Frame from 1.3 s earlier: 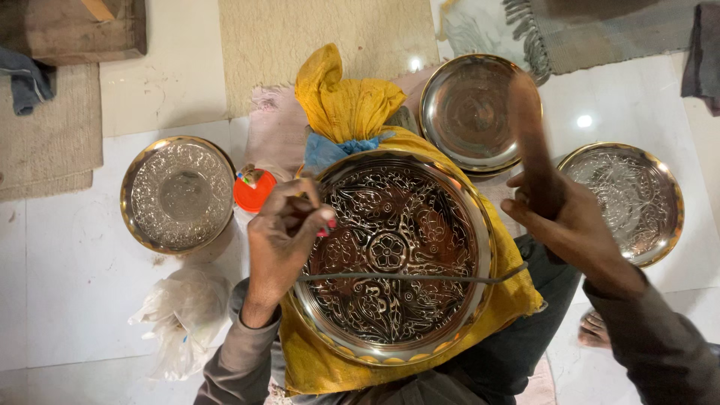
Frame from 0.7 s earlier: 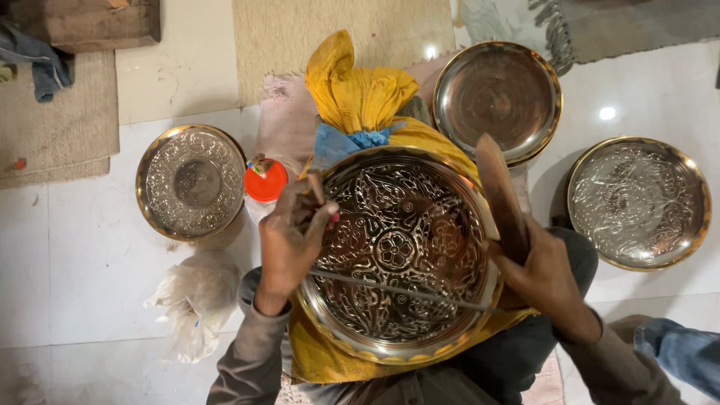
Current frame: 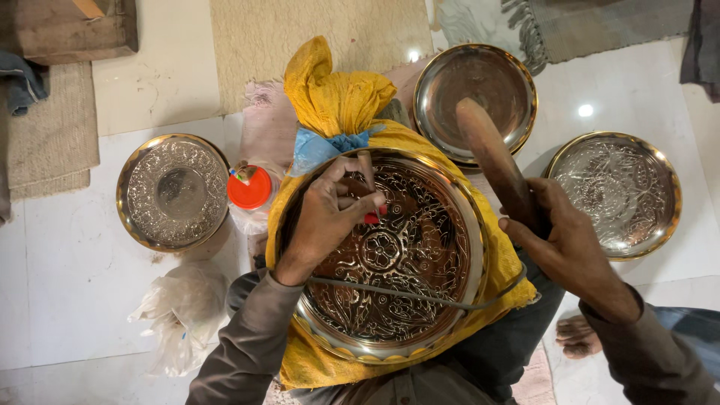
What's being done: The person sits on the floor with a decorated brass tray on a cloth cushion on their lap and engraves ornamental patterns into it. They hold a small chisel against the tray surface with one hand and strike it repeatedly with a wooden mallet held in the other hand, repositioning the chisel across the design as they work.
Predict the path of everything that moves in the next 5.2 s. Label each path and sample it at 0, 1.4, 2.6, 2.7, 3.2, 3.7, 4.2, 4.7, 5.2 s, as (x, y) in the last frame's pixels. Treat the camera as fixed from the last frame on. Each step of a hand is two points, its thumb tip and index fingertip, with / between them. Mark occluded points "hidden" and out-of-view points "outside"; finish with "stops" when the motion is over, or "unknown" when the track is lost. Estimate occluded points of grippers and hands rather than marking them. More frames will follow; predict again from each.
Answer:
wooden mallet: (502, 166) (510, 183) (494, 129) (468, 151) (471, 145) (474, 134) (457, 151) (474, 134) (466, 144)
short metal chisel: (368, 177) (414, 181) (413, 176) (413, 176) (412, 177) stops
left hand: (380, 197)/(372, 170) (416, 199)/(420, 178) (411, 191)/(422, 162) (411, 191)/(421, 159) (408, 191)/(417, 159) (399, 187)/(418, 158) (396, 189)/(415, 159) (407, 190)/(415, 158) (404, 191)/(414, 158)
right hand: (503, 223)/(517, 188) (522, 233)/(535, 185) (515, 183)/(522, 128) (515, 187)/(495, 143) (513, 187)/(504, 138) (505, 183)/(502, 128) (508, 188)/(487, 147) (507, 183)/(506, 126) (506, 188)/(492, 142)

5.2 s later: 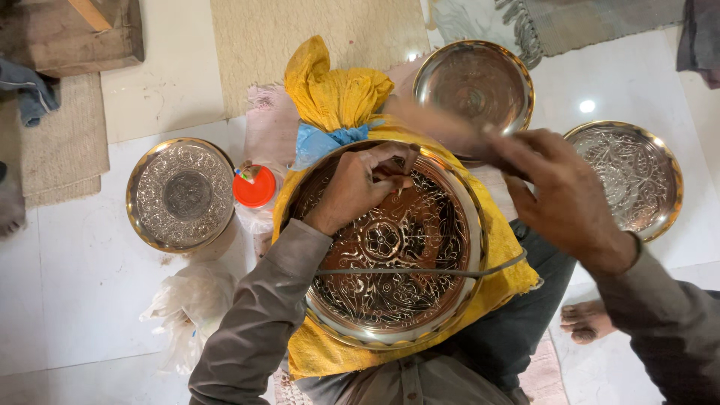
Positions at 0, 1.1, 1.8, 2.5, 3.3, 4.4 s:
wooden mallet: (464, 135) (448, 135) (447, 139) (443, 137) (444, 121) (436, 121)
short metal chisel: (407, 170) (403, 169) (400, 169) (398, 169) stops
left hand: (405, 185)/(413, 152) (396, 179)/(407, 147) (403, 179)/(404, 152) (403, 181)/(401, 153) (394, 178)/(396, 149) (396, 180)/(392, 155)
right hand: (504, 177)/(488, 131) (493, 172)/(477, 133) (501, 167)/(478, 132) (496, 163)/(474, 130) (491, 156)/(477, 110) (479, 147)/(460, 111)

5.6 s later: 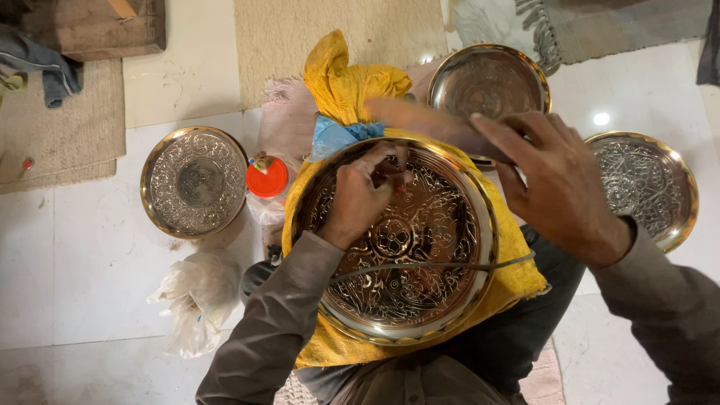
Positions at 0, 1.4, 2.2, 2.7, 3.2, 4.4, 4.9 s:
wooden mallet: (446, 127) (515, 159) (535, 174) (558, 131) (484, 131) (434, 104) (436, 88)
long metal chisel: hidden hidden (227, 262) (349, 190) (392, 157) stops
left hand: (405, 175)/(408, 151) (291, 216)/(288, 209) (247, 256)/(245, 250) (369, 212)/(368, 198) (403, 175)/(394, 159) (404, 169)/(391, 138) (402, 167)/(390, 143)
right hand: (497, 163)/(483, 119) (496, 197)/(497, 182) (521, 188)/(518, 190) (547, 188)/(550, 167) (518, 173)/(515, 123) (497, 113)/(443, 80) (502, 108)/(462, 60)

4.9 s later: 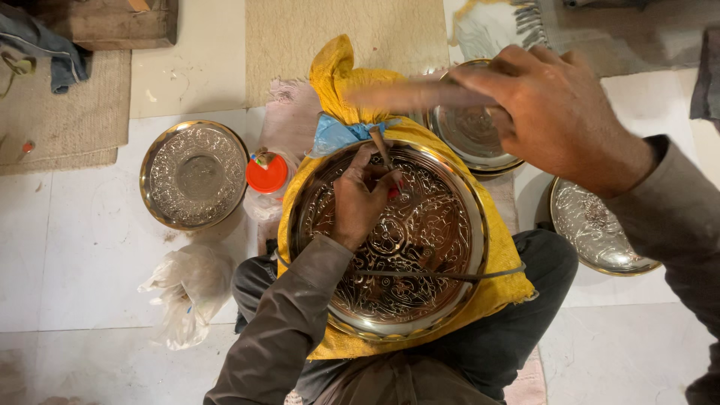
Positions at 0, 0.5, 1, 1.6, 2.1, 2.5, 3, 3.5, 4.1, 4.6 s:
wooden mallet: (436, 96) (431, 88) (426, 86) (432, 98) (432, 90) (428, 89) (443, 113) (438, 105) (441, 113) (425, 89)
right hand: (499, 118)/(463, 70) (498, 113)/(455, 67) (487, 114)/(453, 62) (501, 120)/(453, 71) (502, 122)/(457, 71) (498, 121)/(455, 68) (507, 126)/(452, 91) (506, 134)/(455, 82) (501, 132)/(451, 89) (493, 118)/(454, 65)

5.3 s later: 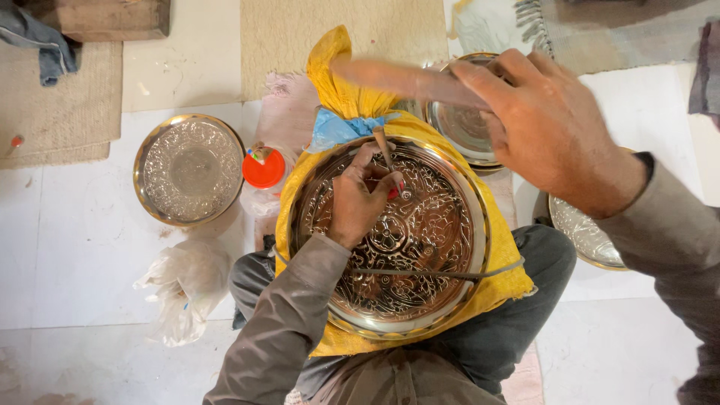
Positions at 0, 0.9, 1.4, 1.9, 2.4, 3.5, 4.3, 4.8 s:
wooden mallet: (428, 84) (523, 110) (502, 134) (458, 90) (449, 104) (463, 113) (463, 82) (467, 83)
long metal chisel: (388, 159) (360, 145) (390, 161) (385, 163) (390, 165) stops
left hand: (400, 174)/(391, 149) (373, 164)/(363, 130) (398, 180)/(391, 141) (398, 177)/(388, 148) (397, 180)/(389, 149) (400, 181)/(395, 150) (403, 182)/(397, 147) (404, 184)/(402, 147)
right hand: (496, 121)/(455, 62) (532, 164)/(542, 124) (531, 180)/(531, 136) (512, 124)/(488, 72) (503, 124)/(465, 80) (522, 132)/(481, 91) (513, 128)/(493, 68) (509, 130)/(492, 73)

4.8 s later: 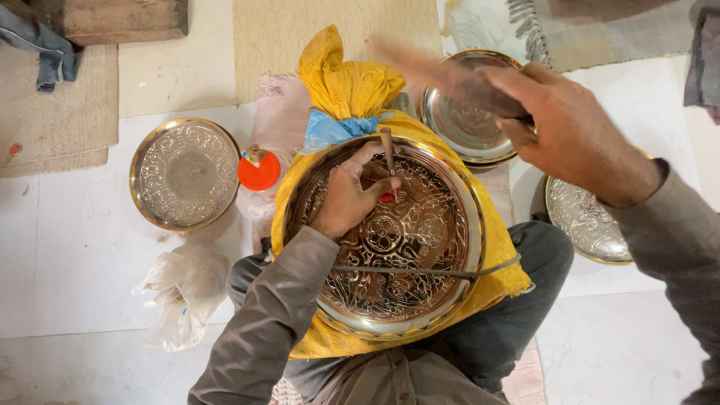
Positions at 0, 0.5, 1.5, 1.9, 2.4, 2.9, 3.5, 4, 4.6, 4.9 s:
wooden mallet: (459, 81) (456, 116) (460, 121) (469, 90) (475, 115) (462, 123) (479, 100) (486, 105) (485, 106) (485, 99)
left hand: (400, 183)/(397, 146) (400, 183)/(397, 145) (399, 185)/(402, 150) (400, 186)/(404, 150) (399, 186)/(404, 149) (400, 185)/(404, 148) (401, 187)/(406, 148) stops
right hand: (502, 127)/(484, 71) (517, 127)/(476, 92) (514, 142)/(481, 102) (500, 140)/(493, 91) (511, 142)/(487, 97) (512, 142)/(489, 109) (506, 151)/(498, 101) (507, 148)/(499, 99) (507, 151)/(508, 101) (509, 155)/(498, 112)

